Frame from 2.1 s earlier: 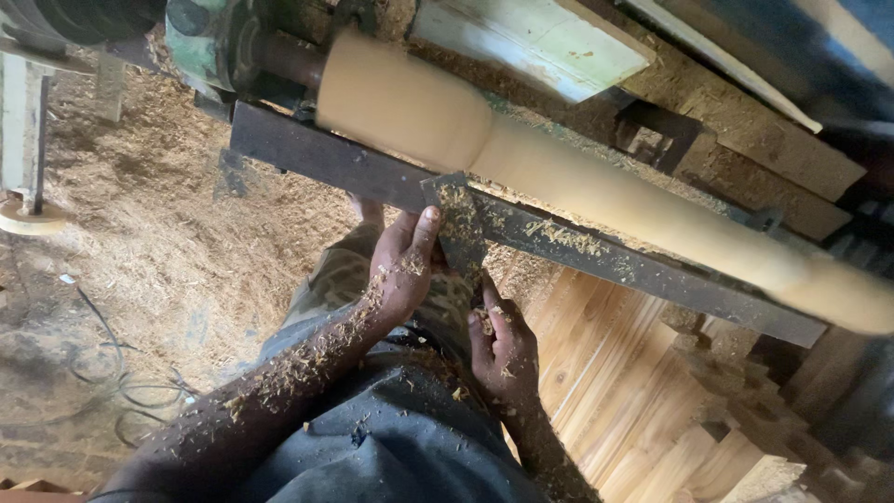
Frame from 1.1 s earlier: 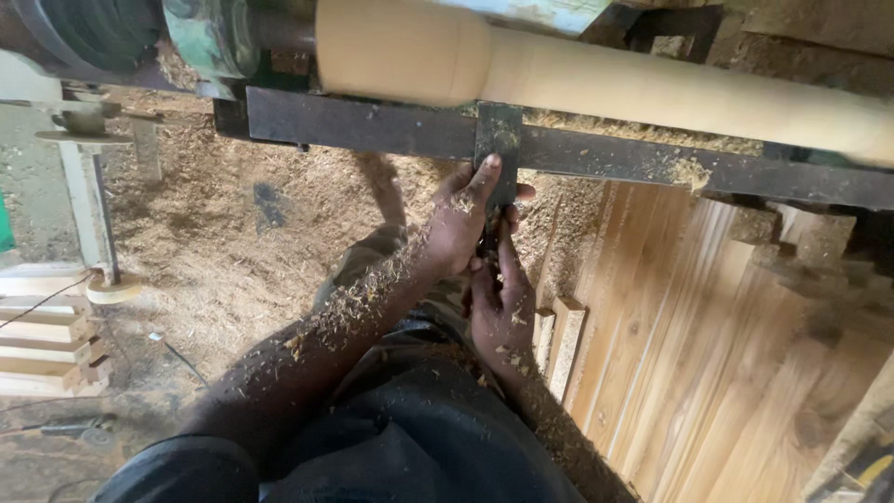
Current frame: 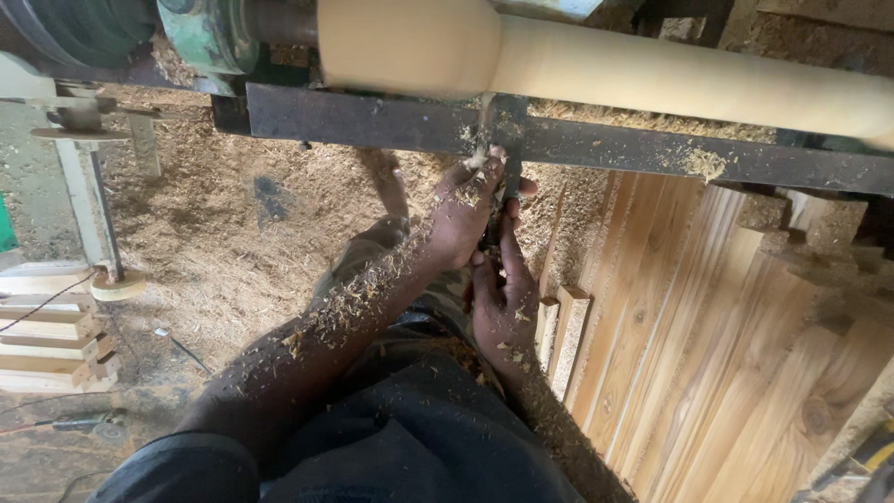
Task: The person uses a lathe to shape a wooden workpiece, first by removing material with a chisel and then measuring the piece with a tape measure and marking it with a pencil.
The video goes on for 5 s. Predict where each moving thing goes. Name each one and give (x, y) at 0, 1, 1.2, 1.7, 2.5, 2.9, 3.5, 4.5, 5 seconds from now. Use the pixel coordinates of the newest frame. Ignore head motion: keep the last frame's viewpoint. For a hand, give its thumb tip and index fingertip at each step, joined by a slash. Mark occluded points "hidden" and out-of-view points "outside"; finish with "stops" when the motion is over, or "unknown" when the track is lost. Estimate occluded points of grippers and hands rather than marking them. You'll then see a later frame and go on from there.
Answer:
wide flat metal chisel: (501, 190) (502, 192) (506, 196) (508, 199) (517, 202) (523, 196) (526, 203) (534, 199) (540, 197)
left hand: (498, 161)/(512, 164) (500, 175)/(514, 181) (505, 175)/(522, 188) (488, 178)/(530, 189) (517, 182)/(532, 204) (491, 176)/(556, 190) (487, 186)/(549, 206) (495, 187)/(560, 203) (478, 178)/(567, 193)
right hand: (479, 251)/(507, 204) (487, 277)/(506, 237) (491, 271)/(500, 238) (492, 262)/(518, 225) (500, 271)/(525, 233) (503, 276)/(525, 243) (510, 270)/(532, 233) (517, 267)/(540, 225) (518, 263)/(540, 227)

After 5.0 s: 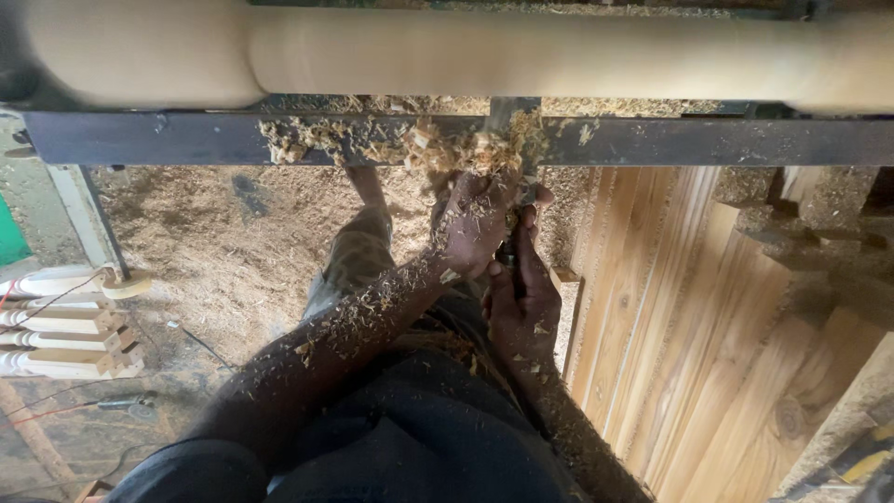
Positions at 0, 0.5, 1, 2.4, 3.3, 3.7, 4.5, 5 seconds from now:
wide flat metal chisel: (515, 193) (513, 196) (511, 191) (533, 199) (558, 199) (563, 201) (577, 202) (582, 200)
left hand: (447, 177)/(540, 190) (480, 181)/(546, 197) (504, 262)/(511, 176) (494, 213)/(524, 190) (536, 186)/(558, 172) (564, 173)/(576, 196) (575, 177)/(594, 201) (562, 180)/(593, 195)
right hand: (498, 263)/(522, 222) (499, 272)/(517, 227) (494, 273)/(520, 233) (522, 269)/(543, 230) (541, 264)/(570, 218) (545, 267)/(570, 225) (560, 265)/(582, 221) (566, 265)/(589, 222)

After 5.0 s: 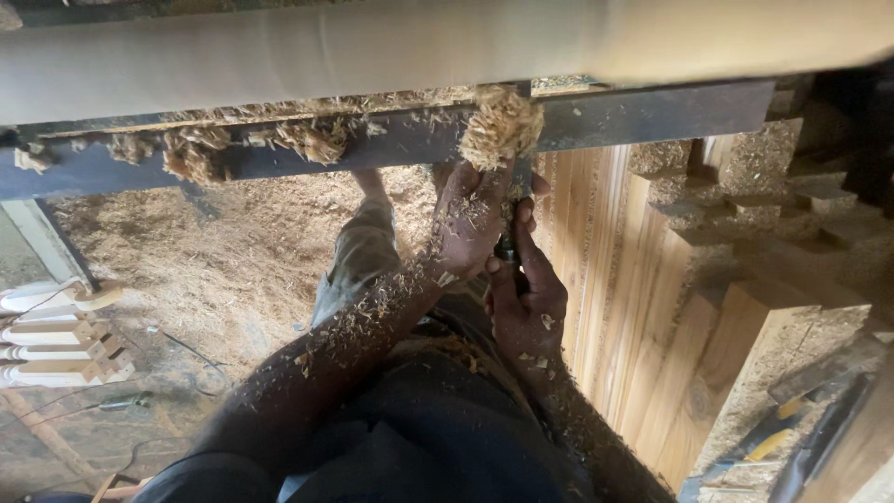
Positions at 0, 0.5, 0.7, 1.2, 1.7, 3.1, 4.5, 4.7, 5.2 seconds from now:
wide flat metal chisel: (514, 187) (517, 186) (508, 202) (507, 208) (533, 193) (533, 192) (521, 185) stops
left hand: (492, 166)/(533, 180) (479, 185)/(507, 174) (492, 190)/(525, 185) (530, 201)/(522, 176) (529, 162)/(548, 185) (532, 158)/(550, 175) (514, 157)/(522, 166) (512, 168)/(522, 176) (488, 190)/(552, 190)
right hand: (497, 258)/(521, 210) (497, 259)/(529, 206) (498, 272)/(518, 233) (514, 279)/(517, 243) (522, 267)/(545, 222) (524, 266)/(545, 221) (509, 260)/(533, 216) (506, 260)/(532, 216) (516, 258)/(536, 212)

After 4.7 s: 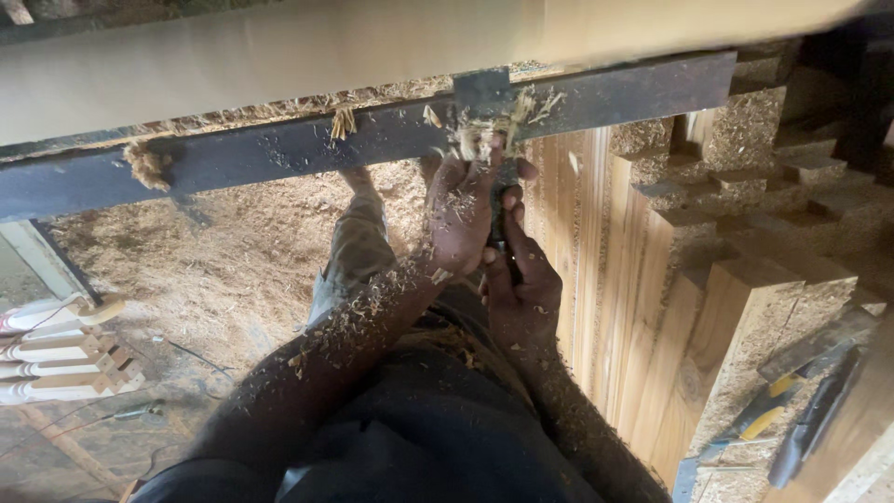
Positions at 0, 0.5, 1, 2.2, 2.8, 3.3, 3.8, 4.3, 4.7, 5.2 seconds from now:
wide flat metal chisel: (499, 170) (504, 166) (493, 167) (409, 187) (134, 134) (127, 62) (54, 27) outside outside outside
left hand: (491, 152)/(502, 161) (464, 177)/(531, 173) (450, 153)/(515, 162) (451, 117)/(473, 125) (11, 107)/(38, 96) outside unknown
right hand: (487, 249)/(512, 202) (497, 248)/(517, 197) (486, 245)/(508, 197) (444, 239)/(452, 202) (314, 181)/(310, 154) (303, 160)/(291, 92) (206, 113)/(225, 75) (48, 169)/(57, 132) outside outside

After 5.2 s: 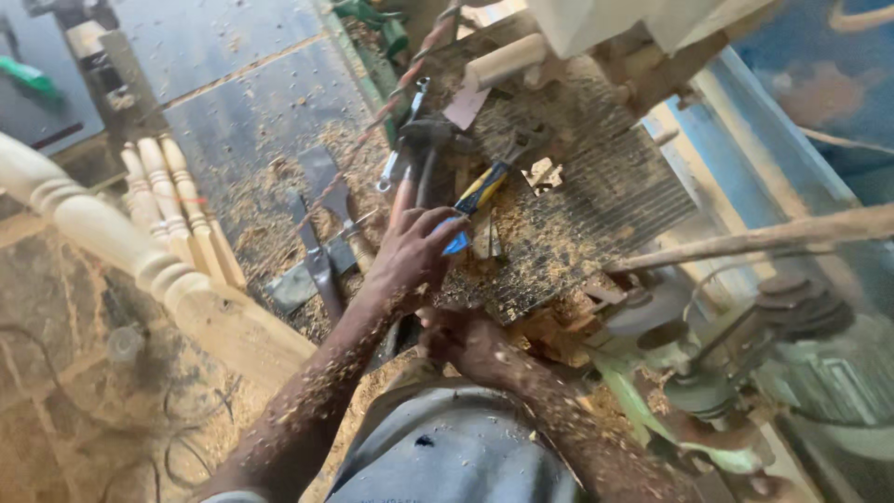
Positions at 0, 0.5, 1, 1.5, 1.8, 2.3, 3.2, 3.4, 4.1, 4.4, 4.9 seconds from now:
blue tape measure: (451, 235) (692, 350) outside outside outside outside outside outside outside outside outside
long turned wooden workpiece: outside outside outside outside outside outside outside outside (808, 486) (800, 487) (800, 487)
left hand: (443, 250)/(462, 221) (549, 265)/(573, 237) outside outside outside outside outside outside (734, 424)/(769, 382) outside outside
right hand: (425, 331)/(421, 317) (615, 448)/(621, 411) outside outside outside outside outside outside outside outside outside

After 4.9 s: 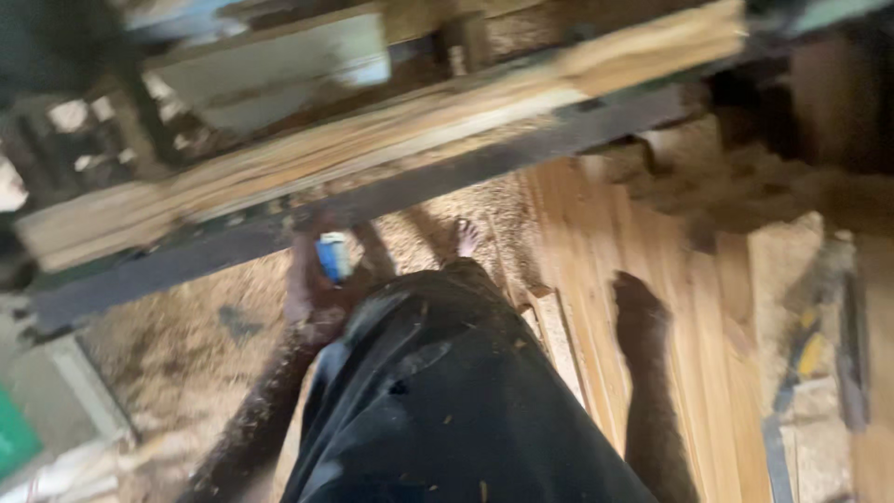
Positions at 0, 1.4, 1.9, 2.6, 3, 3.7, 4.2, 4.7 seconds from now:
blue tape measure: (334, 257) (297, 85) (322, 73) (333, 74) (500, 217) (348, 241) (301, 280) (310, 266)
white and blue marking pen: hidden (800, 378) (714, 307) (621, 101) (620, 151) (682, 78) (652, 119) (675, 73)
long turned wooden workpiece: (384, 141) (360, 139) (369, 146) (417, 142) (413, 154) (413, 154) (403, 159) (410, 150)
left hand: (364, 266)/(336, 217) (323, 103)/(289, 73) (342, 84)/(314, 56) (334, 88)/(327, 33) (511, 227)/(488, 152) (379, 225)/(380, 226) (312, 262)/(307, 261) (321, 254)/(316, 248)
right hand: (628, 294)/(623, 278) (801, 390)/(804, 393) (691, 319)/(700, 314) (513, 158)/(541, 104) (532, 207)/(522, 181) (610, 101)/(623, 78) (616, 118)/(623, 111) (618, 94)/(635, 65)

